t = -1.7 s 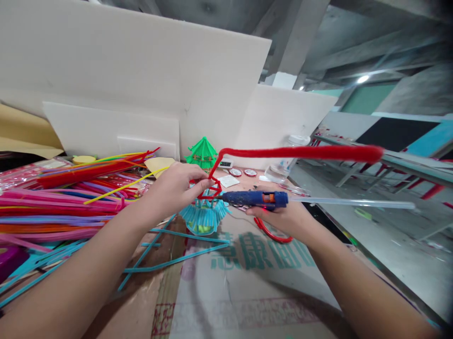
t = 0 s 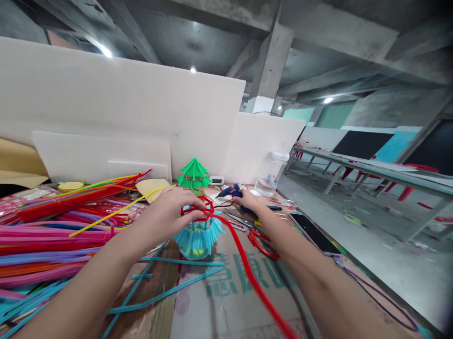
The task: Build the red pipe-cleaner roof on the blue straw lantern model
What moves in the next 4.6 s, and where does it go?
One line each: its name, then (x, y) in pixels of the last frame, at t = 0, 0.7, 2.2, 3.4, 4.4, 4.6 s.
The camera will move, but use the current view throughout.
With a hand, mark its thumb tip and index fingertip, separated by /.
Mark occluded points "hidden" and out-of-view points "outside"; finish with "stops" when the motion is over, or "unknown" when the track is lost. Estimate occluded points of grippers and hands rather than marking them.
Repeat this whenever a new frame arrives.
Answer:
blue lantern model with red spoked top: (198, 232) (198, 229) (206, 226) (207, 231) (207, 237) (207, 236)
long red pipe cleaner: (248, 268) (236, 279) (261, 248) (252, 290) (254, 306) (254, 306)
left hand: (204, 212)/(205, 211) (194, 225)/(192, 189) (206, 225)/(197, 186) (203, 235)/(206, 188) (206, 228)/(203, 233) (205, 229)/(200, 232)
right hand: (233, 195)/(234, 194) (231, 202)/(236, 204) (230, 212)/(225, 212) (221, 211)/(220, 215) (216, 219)/(213, 220) (216, 218)/(213, 217)

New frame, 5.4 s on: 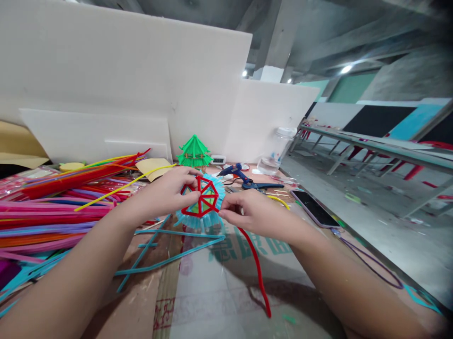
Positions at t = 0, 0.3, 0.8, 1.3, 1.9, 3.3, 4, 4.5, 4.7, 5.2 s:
long red pipe cleaner: (256, 259) (256, 259) (256, 259) (255, 257) (253, 256) (262, 242) stops
left hand: (199, 193)/(194, 199) (199, 193)/(194, 199) (200, 184)/(197, 198) (187, 164)/(187, 173) (202, 191)/(195, 199) (199, 190)/(195, 196) (200, 186)/(196, 193) (202, 190)/(194, 196) (203, 189)/(195, 197) (203, 185)/(194, 194)
right hand: (222, 212)/(230, 221) (221, 211)/(229, 218) (220, 213)/(229, 220) (218, 211)/(228, 218) (217, 210)/(225, 217) (215, 201)/(221, 211) (214, 197)/(221, 210) stops

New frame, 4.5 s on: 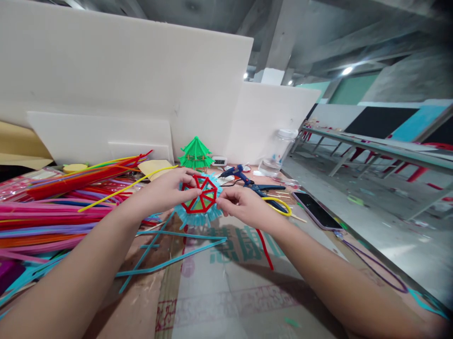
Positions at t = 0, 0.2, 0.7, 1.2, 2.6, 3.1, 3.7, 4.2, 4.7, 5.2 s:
long red pipe cleaner: (263, 243) (263, 243) (262, 241) (262, 241) (250, 250) (249, 250) (249, 250) (249, 249) (248, 248) (249, 251)
left hand: (204, 191)/(196, 198) (205, 191)/(197, 198) (205, 187)/(196, 195) (203, 189)/(198, 195) (201, 178)/(200, 189) (205, 190)/(196, 199) (206, 186)/(201, 195) (202, 178)/(200, 186) (198, 174)/(195, 171) (208, 187)/(200, 197)
right hand: (216, 200)/(222, 212) (216, 200)/(222, 211) (218, 199)/(224, 210) (218, 199)/(224, 210) (216, 202)/(211, 207) (220, 201)/(210, 205) (219, 201)/(211, 206) (219, 200)/(213, 206) (219, 200)/(215, 206) (218, 201)/(211, 204)

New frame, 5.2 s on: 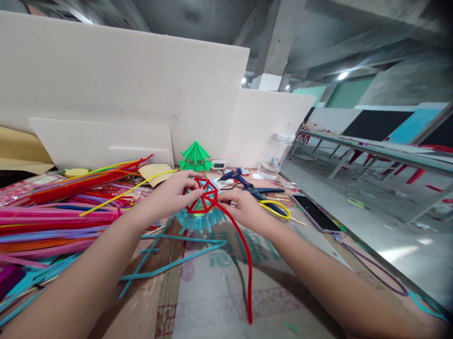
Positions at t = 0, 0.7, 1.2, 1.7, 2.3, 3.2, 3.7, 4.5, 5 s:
blue lantern model with red spoked top: (201, 208) (198, 209) (199, 206) (197, 198) (198, 202) (192, 199) (193, 198) (202, 207) (203, 209)
long red pipe cleaner: (248, 254) (253, 256) (249, 246) (247, 204) (240, 229) (239, 215) (242, 195) (267, 209) (265, 224)
red-handled scissors: hidden hidden hidden (264, 220) (260, 210) (238, 171) (248, 181) (242, 189) (242, 191)
left hand: (207, 190)/(199, 200) (195, 177)/(195, 185) (204, 189)/(196, 199) (195, 178)/(191, 186) (195, 178)/(196, 175) (190, 187)/(188, 170) (186, 178)/(186, 173) (198, 184)/(198, 176) (201, 186)/(198, 176)
right hand: (217, 205)/(211, 208) (215, 210)/(214, 215) (216, 204)/(209, 204) (261, 210)/(254, 200) (261, 211)/(253, 203) (227, 171)/(228, 160) (241, 186)/(243, 175) (232, 196)/(234, 182) (233, 194)/(232, 183)

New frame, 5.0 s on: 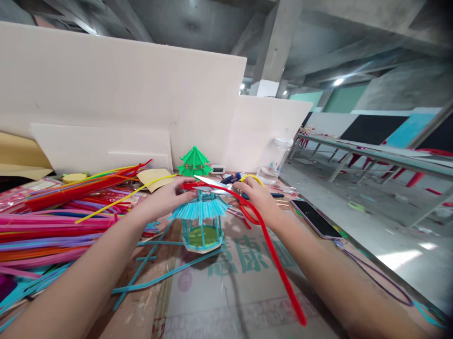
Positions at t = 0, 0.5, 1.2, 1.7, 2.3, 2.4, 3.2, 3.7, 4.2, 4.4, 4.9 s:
blue lantern model with red spoked top: (201, 216) (201, 216) (192, 205) (198, 201) (206, 198) (206, 198) (198, 205) stops
long red pipe cleaner: (264, 231) (272, 170) (256, 184) (256, 184) hidden hidden hidden hidden hidden hidden hidden
red-handled scissors: (241, 197) (241, 204) (244, 194) (241, 214) (242, 221) stops
left hand: (199, 192)/(197, 182) (200, 192)/(199, 183) (191, 191)/(188, 172) (198, 200)/(195, 174) (203, 199)/(201, 171) (203, 200)/(202, 172) (196, 198)/(193, 176) (191, 198)/(190, 172) (227, 210)/(230, 214) (228, 209)/(225, 219) (174, 170)/(165, 176)
right hand: (231, 200)/(231, 189) (230, 204)/(230, 194) (232, 200)/(232, 187) (238, 212)/(231, 200) (222, 198)/(223, 206) (220, 200)/(223, 208) (248, 175)/(252, 179) (243, 182)/(240, 182) (223, 206)/(224, 210) (224, 210)/(215, 208) (253, 174)/(244, 173)

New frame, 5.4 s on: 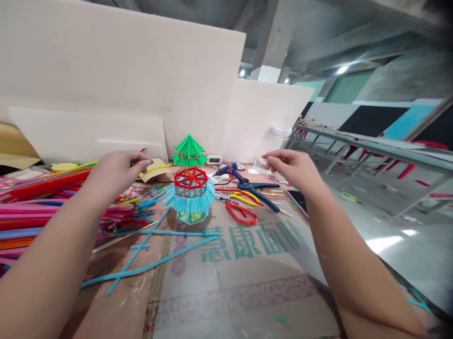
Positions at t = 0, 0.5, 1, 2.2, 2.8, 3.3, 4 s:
left hand: (150, 164)/(148, 166) (159, 165)/(150, 171) (161, 168)/(156, 175) (154, 160)/(156, 164) (198, 189)/(198, 182) (198, 188)/(199, 180) (193, 185)/(194, 185)
right hand: (268, 158)/(262, 159) (265, 192)/(269, 192) (263, 162)/(258, 163) (230, 177)/(228, 180) (230, 179)/(229, 179) (229, 180)/(229, 181) (198, 191)/(195, 197)

